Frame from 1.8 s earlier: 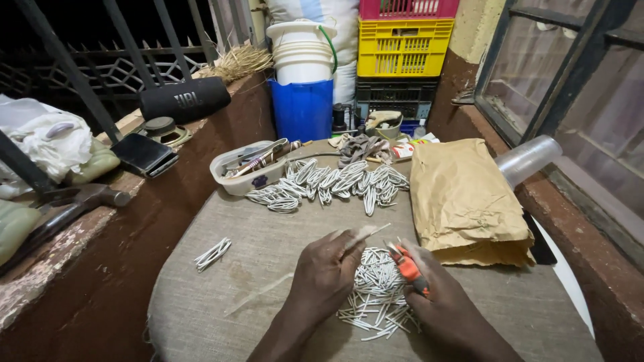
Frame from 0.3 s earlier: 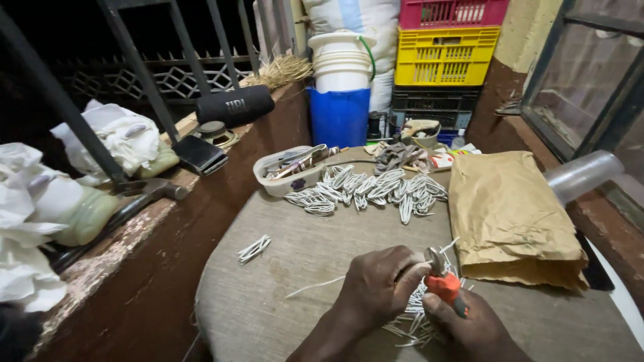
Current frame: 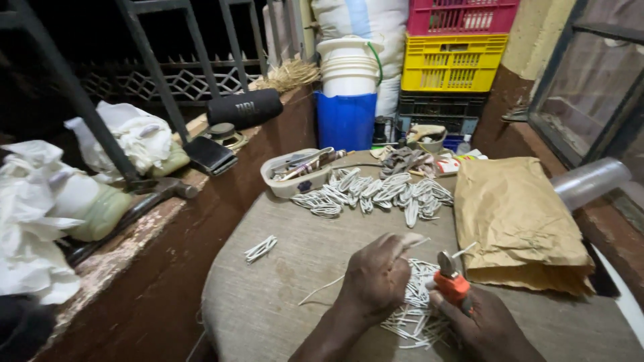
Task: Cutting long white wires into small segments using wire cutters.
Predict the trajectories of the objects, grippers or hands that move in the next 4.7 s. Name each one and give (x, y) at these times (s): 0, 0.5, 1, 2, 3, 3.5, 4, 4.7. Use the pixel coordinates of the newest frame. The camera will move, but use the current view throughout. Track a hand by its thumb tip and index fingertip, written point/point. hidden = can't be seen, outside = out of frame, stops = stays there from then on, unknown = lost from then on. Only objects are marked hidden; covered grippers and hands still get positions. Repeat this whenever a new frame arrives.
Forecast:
orange-handled wire cutters: (452, 286) (449, 281) (449, 280) (455, 278) (452, 284) (441, 275) (441, 266) (456, 282)
long white wire: (377, 259) (400, 253) (418, 259) (423, 265) (410, 252) (416, 257) (414, 249) (405, 248)
left hand: (403, 260)/(418, 243) (410, 258)/(421, 245) (418, 261)/(417, 222) (429, 270)/(434, 264) (414, 255)/(416, 265) (417, 260)/(417, 262) (409, 256)/(412, 255) (401, 257)/(417, 240)
right hand: (435, 299)/(428, 288) (453, 305)/(453, 255) (448, 301)/(451, 252) (436, 285)/(442, 279) (436, 300)/(428, 279) (427, 287)/(425, 268) (419, 274)/(419, 262) (432, 294)/(422, 280)

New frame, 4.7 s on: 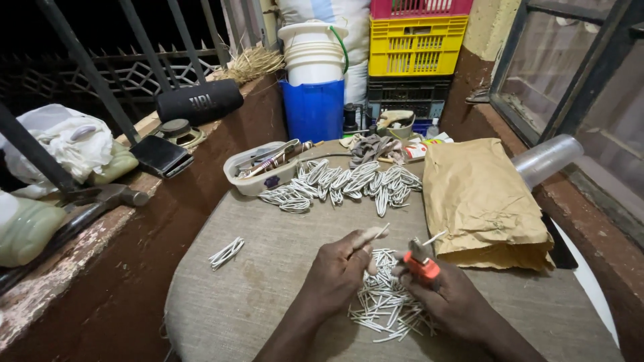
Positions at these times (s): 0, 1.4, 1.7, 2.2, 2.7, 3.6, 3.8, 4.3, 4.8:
orange-handled wire cutters: (425, 267) (420, 263) (421, 263) (418, 266) (421, 264) (409, 259) (406, 264) (412, 260) (407, 261)
long white wire: (372, 238) (371, 239) (380, 237) (394, 253) (394, 253) (382, 243) (378, 246) (363, 235) (381, 249)
left hand: (368, 248)/(384, 230) (361, 248)/(368, 246) (373, 244)/(380, 245) (389, 261)/(393, 269) (387, 262)/(400, 254) (370, 252)/(382, 241) (371, 251)/(378, 255) (357, 242)/(373, 232) (378, 254)/(386, 248)
right hand: (402, 281)/(393, 268) (437, 285)/(433, 235) (435, 286)/(431, 235) (424, 282)/(413, 246) (407, 270)/(411, 265) (395, 278)/(407, 277) (394, 282)/(392, 283) (415, 283)/(406, 275) (418, 290)/(408, 241)

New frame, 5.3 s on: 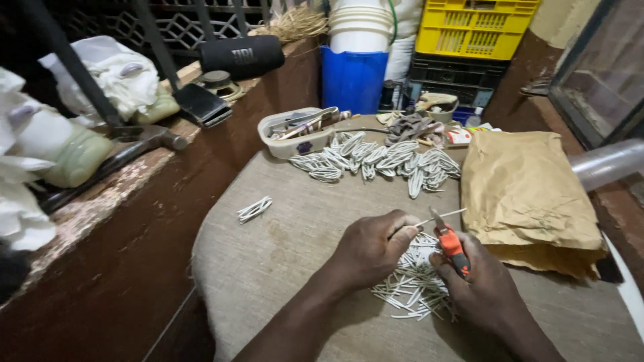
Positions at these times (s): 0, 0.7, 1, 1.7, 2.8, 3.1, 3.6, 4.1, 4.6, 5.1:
orange-handled wire cutters: (449, 241) (442, 249) (448, 245) (449, 246) (446, 247) (448, 246) (445, 244) (444, 247) (443, 254) (435, 267)
long white wire: (423, 223) (400, 215) (405, 212) (405, 219) (416, 210) (414, 214) (427, 223) (421, 229) (424, 230) hidden
left hand: (414, 230)/(413, 231) (392, 231)/(418, 227) (404, 219)/(420, 219) (401, 221)/(417, 230) (405, 221)/(421, 224) (403, 223)/(414, 226) (419, 234)/(420, 247) (402, 227)/(419, 252) (417, 236)/(423, 252) (339, 198)/(351, 200)
right hand: (433, 257)/(438, 235) (426, 266)/(412, 265) (447, 270)/(441, 235) (462, 276)/(460, 231) (465, 277)/(466, 229) (462, 274)/(458, 235) (455, 272)/(454, 224) (429, 260)/(437, 255) (427, 267)/(423, 266) (430, 287)/(404, 294)

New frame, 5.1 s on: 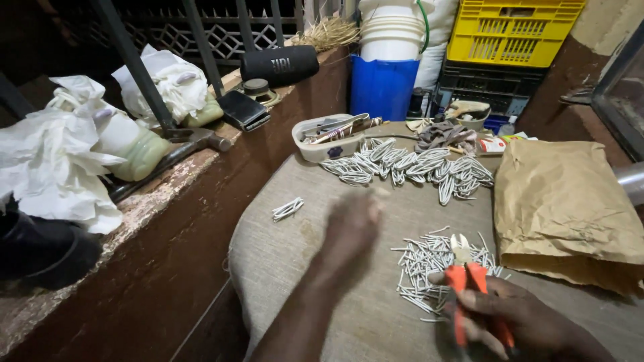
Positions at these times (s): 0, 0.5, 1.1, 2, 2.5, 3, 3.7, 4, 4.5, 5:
orange-handled wire cutters: (466, 276) (416, 322) (410, 325) stops
small folded white wire bundle: (287, 209) (325, 202) (426, 257) (433, 253) (439, 253) (425, 237) (403, 251) (383, 238) (431, 265) (409, 233)
left hand: (371, 203)/(382, 205) (323, 200)/(329, 212) (436, 227)/(437, 185) (454, 264)/(439, 244) (459, 271)/(435, 249) (445, 245)/(421, 239) (398, 213)/(403, 237) (383, 207)/(386, 217) (450, 284)/(425, 267) (435, 242)/(398, 245)
right hand: (461, 296)/(433, 301) (430, 323)/(421, 326) (433, 247)/(420, 240) (460, 233)/(455, 249) (475, 226)/(462, 246) (472, 233)/(461, 244) (453, 240)/(443, 254) (462, 241)/(452, 247) (505, 220)/(488, 229) (517, 228)/(500, 231)

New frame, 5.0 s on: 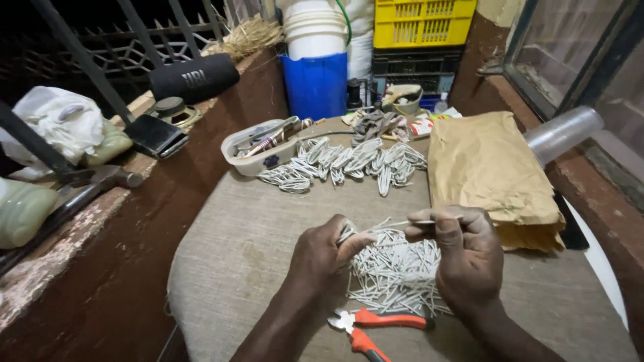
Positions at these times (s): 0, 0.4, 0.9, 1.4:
small folded white wire bundle: (348, 234) (368, 243) (375, 264) (320, 234)
left hand: (375, 238)/(342, 248) (376, 238)/(377, 257) (386, 247)/(378, 271) (317, 210)/(327, 223)
right hand: (443, 212)/(431, 216) (458, 211)/(400, 227) (450, 212)/(414, 229) (418, 227)/(395, 229)

